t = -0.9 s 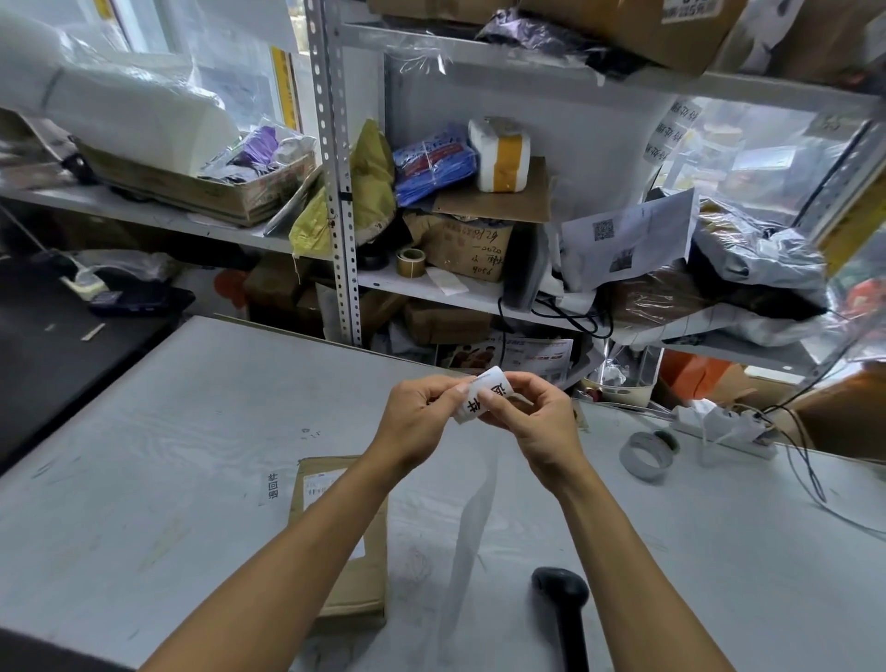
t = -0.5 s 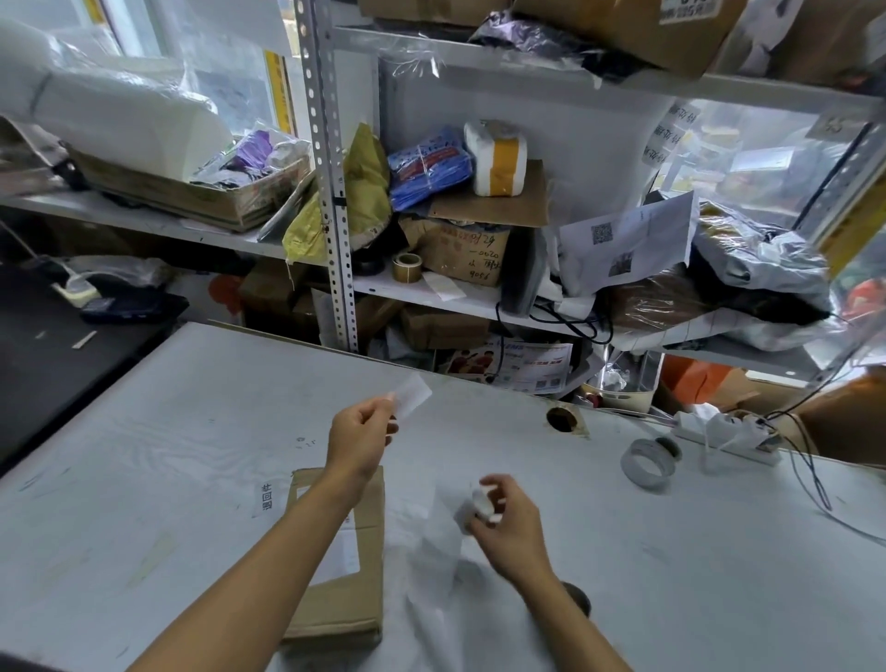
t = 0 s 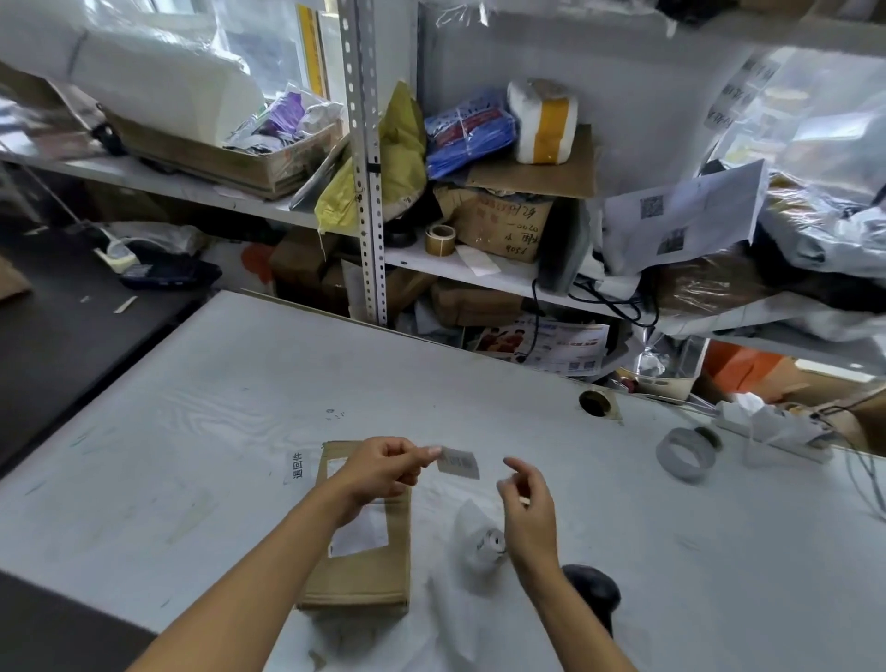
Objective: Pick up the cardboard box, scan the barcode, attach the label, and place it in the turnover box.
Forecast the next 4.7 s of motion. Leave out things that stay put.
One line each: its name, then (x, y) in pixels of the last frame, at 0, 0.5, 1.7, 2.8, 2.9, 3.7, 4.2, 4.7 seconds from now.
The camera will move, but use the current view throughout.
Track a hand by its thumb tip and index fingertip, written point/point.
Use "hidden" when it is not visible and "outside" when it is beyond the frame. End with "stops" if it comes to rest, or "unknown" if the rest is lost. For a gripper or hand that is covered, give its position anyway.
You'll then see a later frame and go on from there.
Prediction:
brown cardboard box: (360, 529) (360, 529) (360, 520) outside outside hidden outside outside
small white label with black characters: (458, 463) (442, 510) (373, 532) outside outside hidden outside outside
left hand: (441, 449)/(425, 468) (443, 487)/(434, 490) (334, 518)/(309, 487) outside outside unknown
right hand: (501, 483)/(500, 461) (447, 485)/(436, 455) (385, 517)/(398, 499) outside outside unknown

